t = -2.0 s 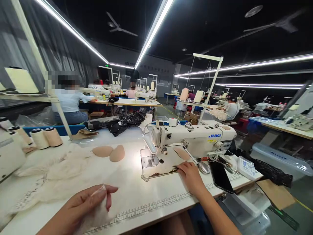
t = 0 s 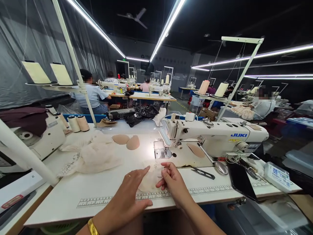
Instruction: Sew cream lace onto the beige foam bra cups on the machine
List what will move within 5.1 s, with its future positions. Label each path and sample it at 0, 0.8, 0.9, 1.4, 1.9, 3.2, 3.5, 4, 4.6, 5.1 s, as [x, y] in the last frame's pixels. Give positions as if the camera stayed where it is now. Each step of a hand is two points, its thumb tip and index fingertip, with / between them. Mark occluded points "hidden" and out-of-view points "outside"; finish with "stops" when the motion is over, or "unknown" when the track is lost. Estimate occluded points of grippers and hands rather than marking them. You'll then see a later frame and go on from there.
cream lace piece: [152, 180] [146, 192] [140, 200] [137, 186] [137, 186] [144, 160] [150, 170] [159, 163] [161, 162] [164, 159]
beige foam bra cup: [121, 138] [121, 138] [121, 138] [124, 136] [127, 134] [140, 158] [150, 168] [157, 163] hidden hidden
left hand: [149, 197]/[149, 168] [139, 177]/[133, 182] [142, 181]/[136, 185] [132, 141]/[131, 140] [124, 130]/[124, 131] [133, 162]/[133, 168] [146, 178]/[144, 175] [154, 162]/[154, 167] [159, 161]/[160, 165] [163, 156]/[161, 160]
right hand: [161, 167]/[161, 165] [155, 179]/[154, 174] [155, 179]/[149, 170] [149, 161]/[153, 167] [151, 158]/[152, 165] [155, 164]/[151, 167] [159, 169]/[156, 173] [169, 163]/[161, 166] [170, 162]/[164, 165] [171, 158]/[166, 160]

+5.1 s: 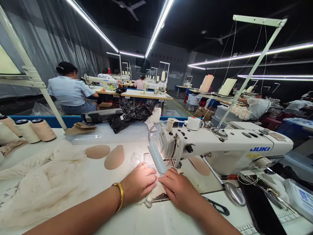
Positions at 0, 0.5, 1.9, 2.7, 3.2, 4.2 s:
cream lace piece: [156, 186] [156, 186] [125, 229] [137, 229] outside [167, 230]
beige foam bra cup: hidden hidden outside [147, 225] outside [164, 228]
left hand: [154, 181]/[152, 186] [155, 179]/[155, 181] [122, 218]/[128, 203] [120, 206]/[129, 205] [124, 220]/[136, 211] outside
right hand: [166, 183]/[159, 187] [168, 183]/[160, 184] outside/[152, 222] outside/[160, 200] outside/[160, 202] [163, 201]/[160, 209]

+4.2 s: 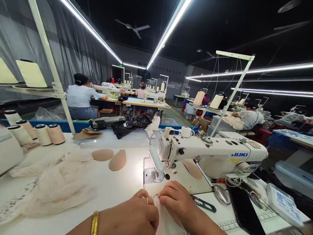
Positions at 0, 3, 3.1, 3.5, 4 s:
cream lace piece: [164, 217] [160, 183] [160, 182] [159, 179] [152, 175]
beige foam bra cup: [161, 215] [153, 172] [153, 171] stops
left hand: outside [150, 180]/[149, 189] unknown
right hand: [160, 196]/[158, 203] [173, 182]/[166, 182] [173, 180]/[166, 180] [172, 177]/[166, 175] [165, 189]/[155, 182]

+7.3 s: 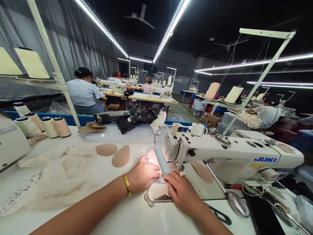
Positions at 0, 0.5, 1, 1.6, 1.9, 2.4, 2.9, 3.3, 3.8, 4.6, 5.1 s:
cream lace piece: [157, 170] [155, 163] stops

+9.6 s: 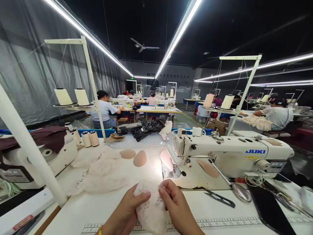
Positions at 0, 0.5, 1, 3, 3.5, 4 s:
cream lace piece: [152, 208] [160, 194] [163, 188] hidden hidden [156, 187]
beige foam bra cup: [140, 158] [141, 156] [152, 168] hidden hidden [161, 191]
left hand: [153, 192]/[155, 187] [146, 163]/[145, 158] [150, 158]/[149, 160] unknown
right hand: [159, 187]/[160, 194] [167, 173]/[170, 184] [176, 167]/[171, 178] [184, 160]/[186, 165] [187, 172]/[188, 178] outside

